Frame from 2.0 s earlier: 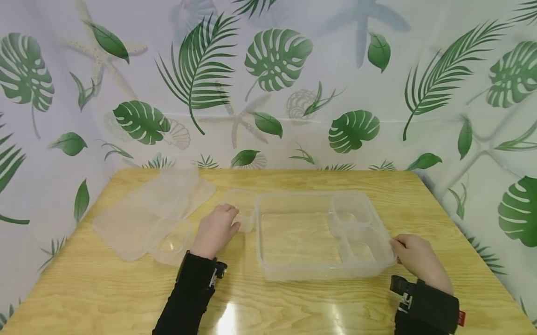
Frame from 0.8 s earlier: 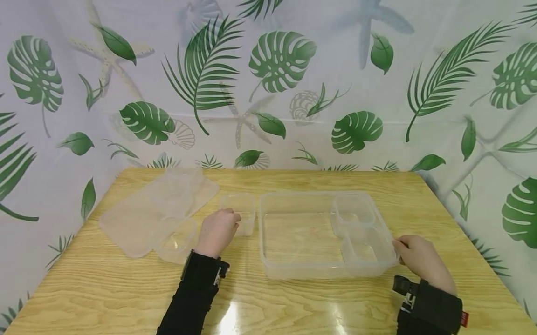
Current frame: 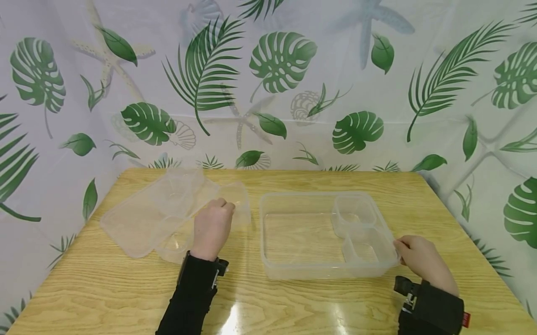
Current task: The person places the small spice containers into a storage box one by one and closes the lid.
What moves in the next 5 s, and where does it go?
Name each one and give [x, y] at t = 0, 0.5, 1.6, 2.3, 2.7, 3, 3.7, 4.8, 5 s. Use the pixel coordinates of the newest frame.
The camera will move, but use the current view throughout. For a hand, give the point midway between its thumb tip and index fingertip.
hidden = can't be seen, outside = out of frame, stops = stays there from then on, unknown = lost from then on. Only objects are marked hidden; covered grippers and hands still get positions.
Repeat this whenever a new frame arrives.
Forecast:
small clear plastic spice container: [234, 205] [238, 193] [284, 217] [290, 231] [289, 237] stops
left hand: [245, 205] [251, 199] [290, 223] [296, 233] [296, 236] [297, 239] [294, 244] stops

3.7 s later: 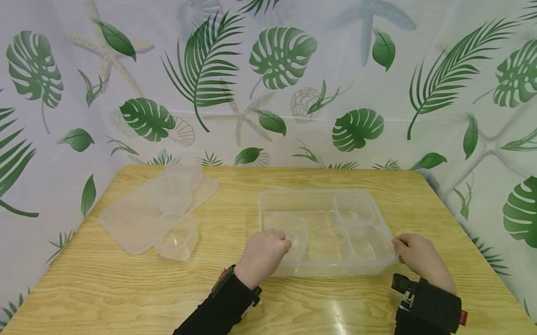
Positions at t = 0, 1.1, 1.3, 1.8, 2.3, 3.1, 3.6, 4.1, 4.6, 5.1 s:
small clear plastic spice container: [287, 237] [286, 238] [286, 238] [288, 238] [292, 228] [297, 218] [298, 217] [301, 216] [306, 214] [311, 213]
left hand: [293, 242] [296, 244] [295, 245] [292, 242] [298, 229] [300, 215] [303, 209] [306, 210] [309, 206] [315, 205]

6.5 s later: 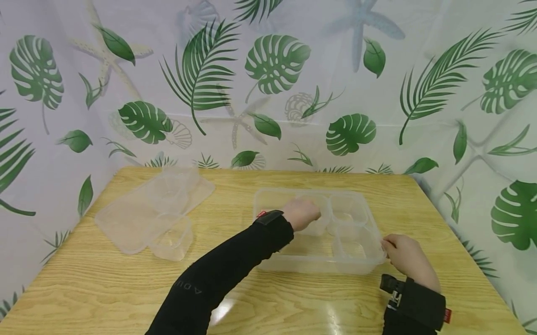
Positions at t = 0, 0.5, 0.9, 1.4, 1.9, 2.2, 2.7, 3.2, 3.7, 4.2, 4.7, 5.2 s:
left hand: [317, 216] [317, 224] [310, 221] [266, 208] [263, 221] [265, 222] [265, 218] [263, 224] [226, 204] [195, 215] [198, 226] [196, 227]

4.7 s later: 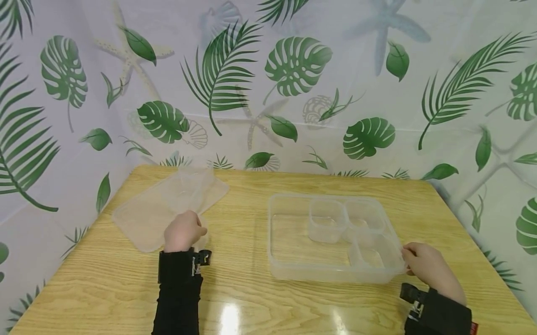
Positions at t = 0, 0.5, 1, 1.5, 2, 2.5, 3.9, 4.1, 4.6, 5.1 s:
small clear plastic spice container: [190, 235] [191, 235] [192, 235] [200, 231] [216, 224] [237, 210] [294, 236] [296, 236] [301, 239] [300, 241]
left hand: [215, 227] [213, 228] [212, 225] [214, 219] [232, 215] [255, 213] [293, 239] [292, 241] stops

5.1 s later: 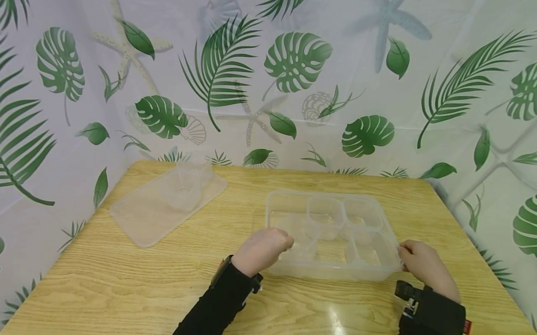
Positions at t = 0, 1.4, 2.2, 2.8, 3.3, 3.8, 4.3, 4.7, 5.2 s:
small clear plastic spice container: [297, 238] [301, 243] [315, 247] [323, 247] [329, 248] stops
left hand: [291, 242] [298, 254] [309, 257] [315, 254] [313, 262] [318, 263] [319, 263] [318, 263] [316, 253]

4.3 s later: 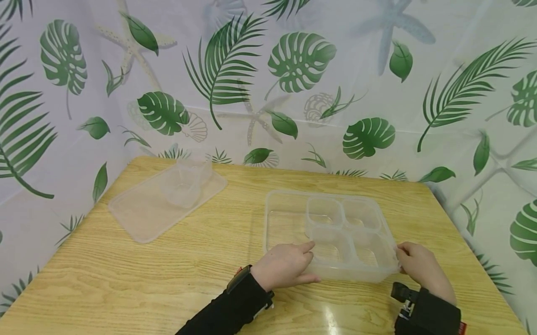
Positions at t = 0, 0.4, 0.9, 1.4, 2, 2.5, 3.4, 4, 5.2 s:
left hand: [318, 263] [317, 263] [316, 253] [292, 224] [259, 202] [238, 193] [220, 196] [220, 203] [212, 197]

